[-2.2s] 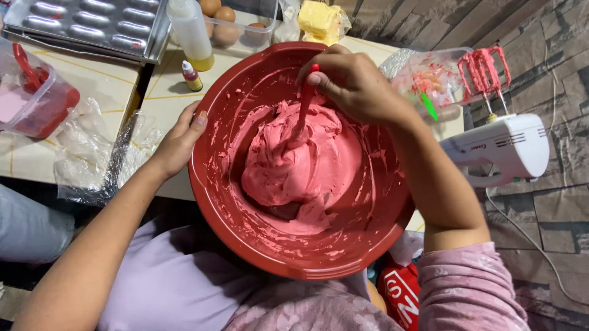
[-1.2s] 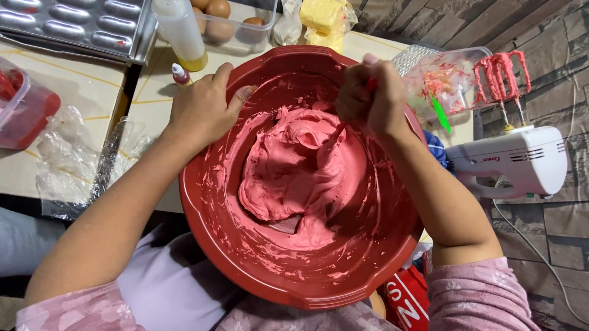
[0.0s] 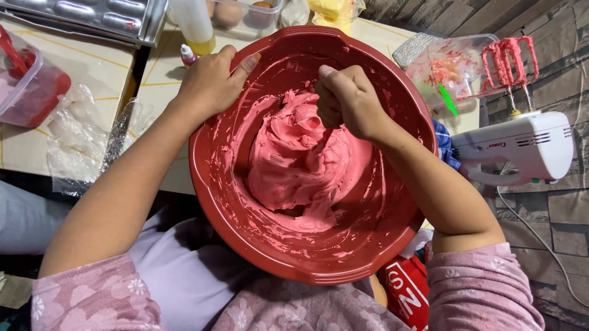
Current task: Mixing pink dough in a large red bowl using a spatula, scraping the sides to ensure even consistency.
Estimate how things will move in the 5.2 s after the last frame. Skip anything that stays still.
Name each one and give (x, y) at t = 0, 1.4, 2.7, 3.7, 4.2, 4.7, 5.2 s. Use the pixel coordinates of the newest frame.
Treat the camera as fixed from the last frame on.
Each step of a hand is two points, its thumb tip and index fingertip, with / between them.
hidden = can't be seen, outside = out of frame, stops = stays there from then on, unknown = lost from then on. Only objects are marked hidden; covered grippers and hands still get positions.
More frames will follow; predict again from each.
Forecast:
red spatula: (323, 141) (302, 155) (334, 122) (351, 137) (346, 110) (328, 134) (368, 98)
left hand: (257, 56)/(233, 72) (232, 57)/(240, 55) (236, 54)/(230, 73) (234, 55)/(229, 72) (234, 55)/(228, 72) (235, 55)/(232, 69) (237, 58)/(234, 72)
right hand: (321, 69)/(347, 102) (340, 126)/(360, 149) (376, 62)/(386, 87) (445, 47)/(434, 93) (397, 85)/(392, 116) (323, 57)/(341, 97) (407, 27)/(394, 78)

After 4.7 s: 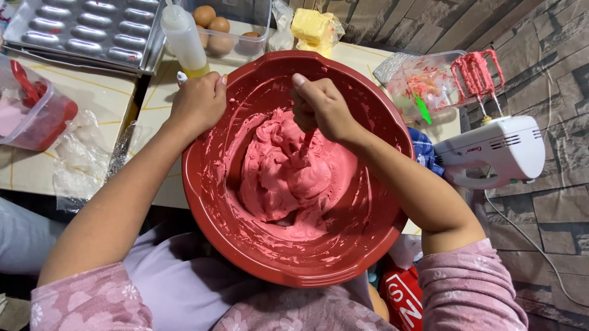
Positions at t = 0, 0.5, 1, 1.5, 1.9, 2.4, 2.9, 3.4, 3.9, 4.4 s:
red spatula: (306, 143) (340, 110) (293, 154) (303, 160) (326, 121) (321, 131) (322, 131) (308, 137) (325, 148) (360, 140)
left hand: (224, 79)/(222, 92) (225, 81)/(224, 94) (225, 81)/(224, 93) (225, 78)/(222, 98) (224, 78)/(220, 97) (224, 77)/(220, 96) (225, 78)/(221, 96) (226, 83)/(227, 75) (224, 84)/(224, 82) (226, 80)/(228, 83)
right hand: (297, 76)/(316, 110) (367, 48)/(362, 92) (318, 98)/(335, 127) (294, 106)/(314, 133) (375, 82)/(369, 118) (314, 83)/(328, 115) (329, 69)/(345, 97) (314, 77)/(323, 116) (336, 160)/(357, 145) (392, 150)/(404, 161)

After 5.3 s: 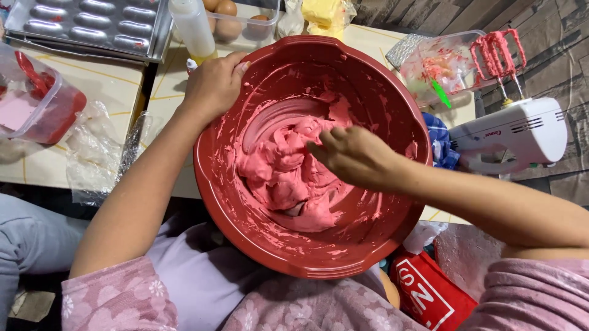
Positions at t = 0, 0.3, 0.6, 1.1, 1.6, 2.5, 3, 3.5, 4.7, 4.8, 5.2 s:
large red mixing bowl: (312, 156) (312, 155) (311, 154) (312, 155) (312, 154) (315, 152) (321, 136) stops
red spatula: (299, 154) (338, 186) (365, 138) (357, 103) (388, 147) (319, 217) (327, 151) (362, 112) (338, 116) (321, 134) (324, 150)
left hand: (245, 63)/(245, 54) (247, 63)/(245, 54) (246, 62)/(244, 68) (251, 67)/(243, 62) (252, 68)/(240, 58) (253, 66)/(235, 56) (243, 68)/(231, 69) stops
right hand: (324, 157)/(311, 143) (386, 190)/(355, 175) (441, 146)/(403, 130) (397, 94)/(372, 86) (435, 149)/(415, 141) (337, 224)/(345, 232) (342, 153)/(340, 168) (399, 153)/(395, 138) (371, 122)/(365, 112) (346, 141)/(337, 128) (342, 157)/(335, 149)

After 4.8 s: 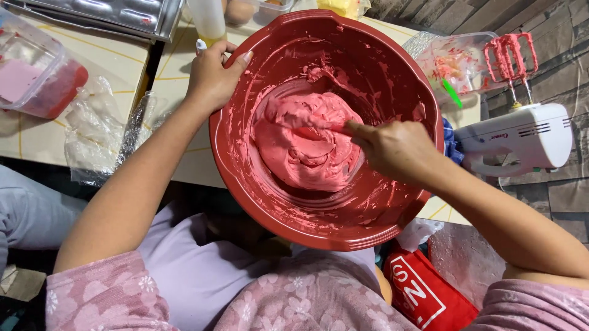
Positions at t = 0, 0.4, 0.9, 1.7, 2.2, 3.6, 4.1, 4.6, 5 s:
red spatula: (329, 126) (331, 143) (379, 121) (339, 104) (386, 117) (381, 175) (341, 195) (292, 149) (348, 120)
left hand: (249, 54)/(239, 57) (250, 54)/(240, 57) (250, 53)/(240, 58) (253, 56)/(245, 49) stops
right hand: (355, 135)/(346, 121) (348, 151)/(341, 143) (439, 124)/(419, 118) (382, 124)/(357, 101) (430, 156)/(409, 124) (424, 158)/(421, 176) (384, 196)/(360, 186) (314, 161)/(326, 174) (371, 130)/(367, 139)

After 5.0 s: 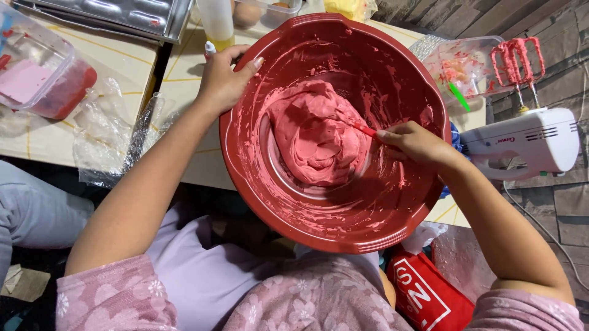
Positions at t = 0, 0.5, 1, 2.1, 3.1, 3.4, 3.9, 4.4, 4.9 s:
red spatula: (353, 123) (362, 114) (381, 161) (369, 143) (394, 123) (363, 99) (299, 105) (351, 158) (337, 105)
right hand: (377, 134)/(373, 143) (389, 139)/(390, 126) (417, 173)/(411, 170) (388, 161)/(391, 159) (419, 149)/(420, 137) (392, 112)/(380, 97) (344, 84)/(320, 86) (419, 178)/(371, 157) (377, 117)/(357, 106)

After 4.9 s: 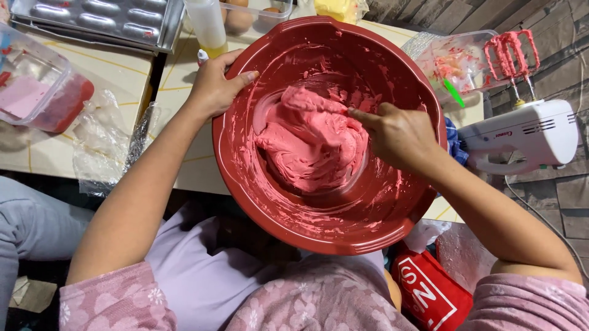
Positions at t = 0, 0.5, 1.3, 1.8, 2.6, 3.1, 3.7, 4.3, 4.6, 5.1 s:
large red mixing bowl: (329, 134) (327, 134) (325, 150) stops
red spatula: (331, 107) (383, 147) (319, 128) (291, 137) (412, 144) (391, 150) (328, 123) (375, 151) (351, 169) (327, 151)
left hand: (256, 73)/(247, 51) (254, 73)/(246, 50) (264, 70)/(259, 49) (263, 71)/(258, 50) (264, 68)/(263, 50) (263, 70)/(260, 50) stops
right hand: (372, 116)/(351, 106) (458, 167)/(424, 149) (365, 130)/(343, 123) (335, 131)/(335, 148) (475, 153)/(435, 137) (424, 166)/(425, 167) (371, 125)/(350, 122) (429, 162)/(395, 152) (414, 180)/(373, 161) (377, 167)/(337, 147)

